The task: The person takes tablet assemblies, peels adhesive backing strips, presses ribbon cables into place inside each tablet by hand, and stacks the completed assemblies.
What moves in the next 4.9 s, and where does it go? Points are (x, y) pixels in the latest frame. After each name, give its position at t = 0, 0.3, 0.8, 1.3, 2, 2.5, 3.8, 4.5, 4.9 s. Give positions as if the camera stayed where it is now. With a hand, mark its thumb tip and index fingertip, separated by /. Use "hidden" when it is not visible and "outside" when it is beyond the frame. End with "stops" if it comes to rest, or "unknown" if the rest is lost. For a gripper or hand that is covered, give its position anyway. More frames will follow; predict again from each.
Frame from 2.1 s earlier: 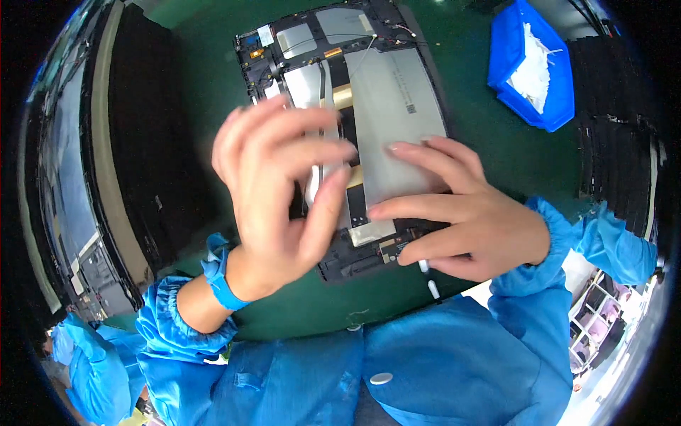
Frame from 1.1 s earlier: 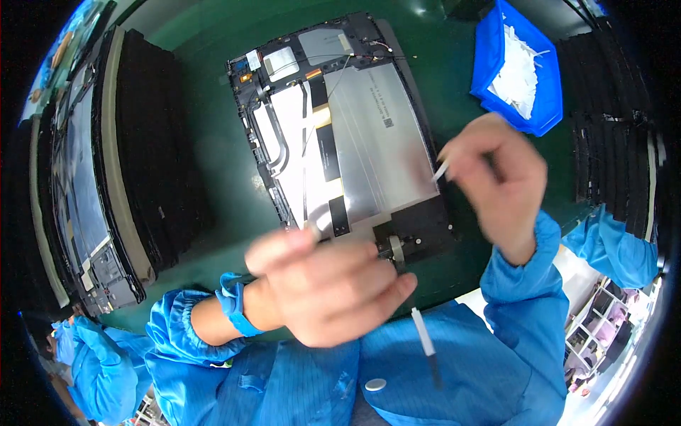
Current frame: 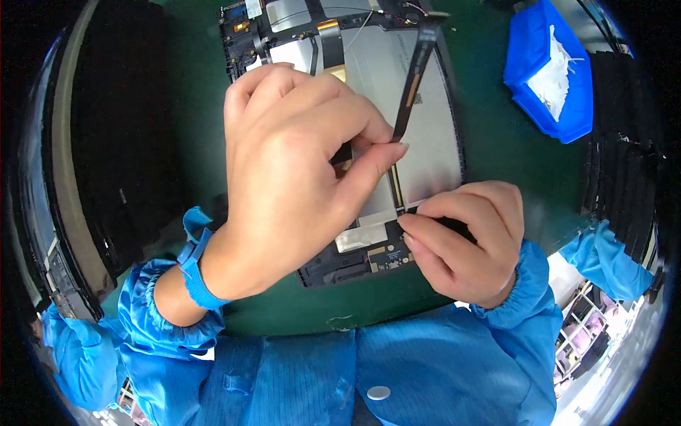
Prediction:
open tablet assembly on foam tray: (356, 122) (357, 118) (371, 123) (384, 128) (385, 125) (358, 127) (421, 96) (594, 90) hidden
left hand: (380, 150)/(357, 149) (374, 154)/(349, 152) (375, 158)/(346, 156) (381, 167)/(353, 164) (394, 169)/(365, 163) (372, 144)/(372, 89) (310, 248)/(298, 117) (358, 195)/(381, 181) (367, 197)/(386, 185)
right hand: (419, 238)/(413, 225) (417, 235)/(408, 220) (419, 239)/(407, 225) (421, 238)/(410, 225) (412, 249)/(408, 238) (388, 243)/(399, 168) (494, 95)/(455, 48) (523, 58)/(390, 22) (501, 25)/outside

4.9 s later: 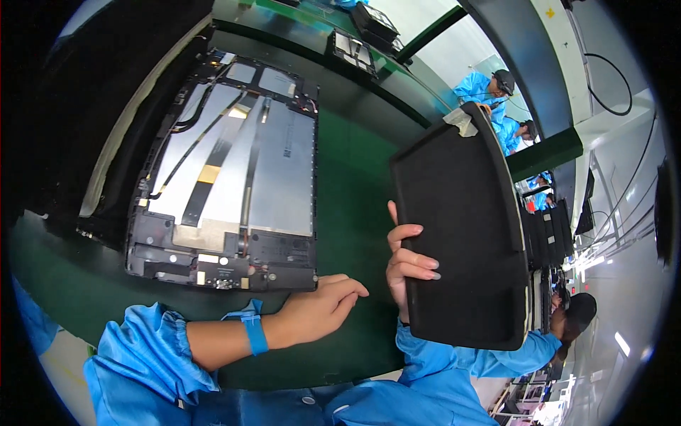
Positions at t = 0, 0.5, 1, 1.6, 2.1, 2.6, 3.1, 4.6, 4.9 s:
open tablet assembly on foam tray: (463, 232) (311, 151) (235, 167) (236, 162) (248, 156) (230, 137) stops
left hand: (354, 297)/(363, 294) (357, 296)/(362, 291) (359, 290)/(365, 285) (359, 289)/(363, 285) (355, 295)/(353, 289) (329, 324)/(334, 314) unknown
right hand: (431, 225)/(391, 205) (391, 139)/(371, 130) (361, 131)/(339, 118) (359, 115)/(329, 96) (365, 144)/(316, 135) (325, 314)/(309, 295) (297, 309)/(283, 288) (309, 317)/(296, 297) (321, 303)/(302, 285)

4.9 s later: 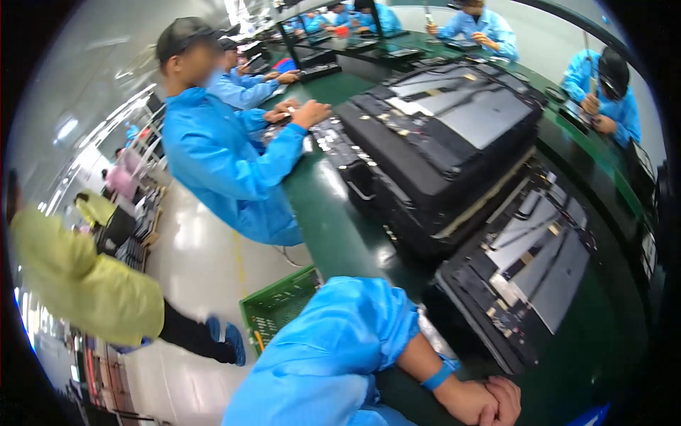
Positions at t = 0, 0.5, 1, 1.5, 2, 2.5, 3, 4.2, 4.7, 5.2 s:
right hand: (489, 403)/(491, 385) (499, 403)/(500, 384) (500, 395)/(502, 378) (479, 408)/(486, 391) (467, 390)/(474, 373) (464, 389)/(472, 374) (464, 392)/(472, 377) (461, 388)/(469, 369) (462, 394)/(471, 374) (461, 388)/(470, 368)

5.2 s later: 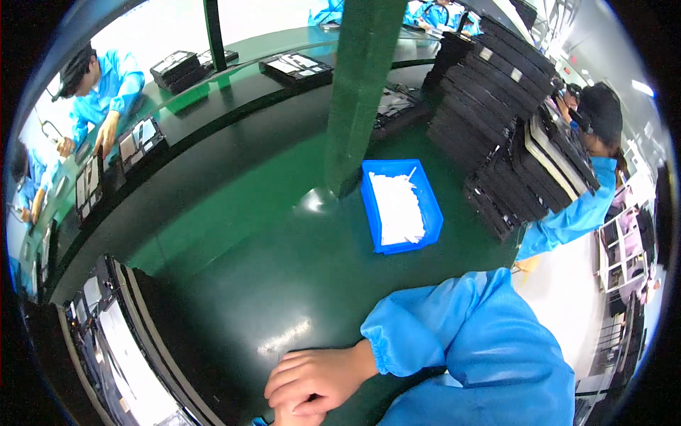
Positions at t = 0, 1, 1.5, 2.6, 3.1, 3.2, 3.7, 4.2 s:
open tablet assembly on foam tray: (392, 106) (392, 106) (392, 106) hidden hidden hidden (283, 116) (225, 134)
blue plastic bin of paper scraps: (400, 207) (390, 203) (386, 201) hidden hidden hidden (357, 233) (357, 233)
left hand: (303, 381)/(300, 373) (327, 379)/(333, 372) (327, 379)/(334, 372) (336, 383)/(342, 373) (333, 381)/(339, 369) (333, 382)/(339, 370) (328, 380)/(335, 372) (304, 368)/(282, 341)
right hand: (302, 413)/(279, 404) (416, 203)/(425, 171) (414, 185)/(409, 163) (300, 113)/(300, 110) (309, 123)/(309, 116) (312, 124)/(311, 118) (290, 99)/(283, 97) (208, 57)/(208, 54)

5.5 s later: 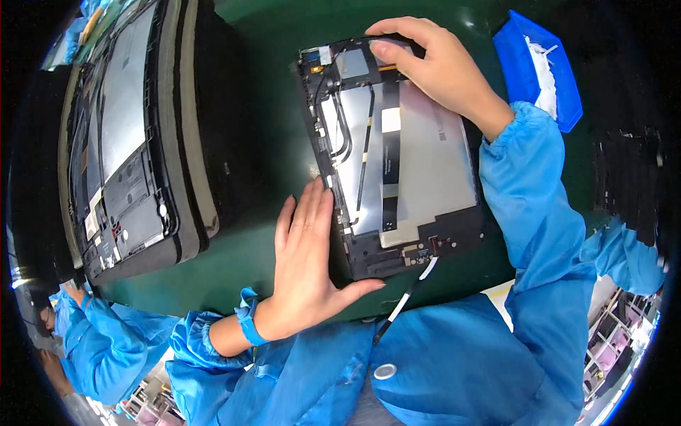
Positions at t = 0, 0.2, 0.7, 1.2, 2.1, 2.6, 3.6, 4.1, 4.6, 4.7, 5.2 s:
open tablet assembly on foam tray: (392, 160) (397, 156) (390, 149) (389, 146) (391, 160) (397, 158) (387, 158) (381, 150) (385, 144) (382, 140) (391, 150)
wide white backing strip: hidden hidden (393, 227) (400, 227) (561, 123) (552, 110) hidden hidden hidden hidden hidden
narrow white backing strip: (428, 268) (428, 268) (428, 268) (428, 268) (428, 268) (428, 268) (428, 268) (427, 259) (439, 240) (437, 237) (501, 140)
left hand: (375, 286)/(327, 186) (383, 272)/(344, 176) (372, 255)/(386, 254) (379, 258)/(384, 252) (389, 240)/(395, 239) (394, 183)/(383, 176) (372, 170)/(371, 144) (396, 270)/(415, 273) (409, 254)/(425, 253) (407, 251)/(422, 250) (406, 279)/(429, 274)
right hand: (381, 49)/(378, 34) (418, 75)/(421, 18) (415, 243)/(413, 221) (411, 237)/(406, 213) (568, 129)/(576, 118) (569, 97)/(569, 89) (428, 234)/(409, 199) (424, 253)/(422, 243) (441, 248)/(436, 231) (436, 245)/(434, 230) (505, 141)/(513, 144)

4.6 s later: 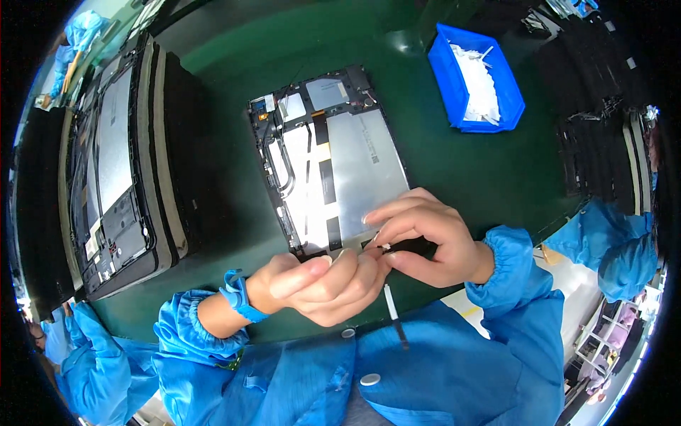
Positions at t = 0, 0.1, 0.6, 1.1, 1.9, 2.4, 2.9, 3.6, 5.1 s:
open tablet assembly on foam tray: (330, 170) (327, 167) (335, 175) (345, 185) (342, 182) (343, 178) (340, 177) (338, 167) (207, 96)
narrow white backing strip: (385, 248) (384, 246) (437, 148) (405, 148) stops
left hand: (361, 264)/(376, 262) (360, 262)/(373, 259) (360, 286)/(380, 279) (369, 206)/(357, 203) (369, 207)/(350, 205) (366, 206)/(348, 204) (366, 205)/(351, 202) (318, 224)/(281, 178) (248, 201)/(241, 189)
right hand: (391, 256)/(383, 240) (386, 253)/(381, 240) (444, 148)/(451, 150) (444, 195)/(440, 185) (395, 258)/(391, 248) (394, 259)/(391, 249) (392, 257)/(392, 250) (393, 194)/(406, 145) (263, 94)/(245, 123)

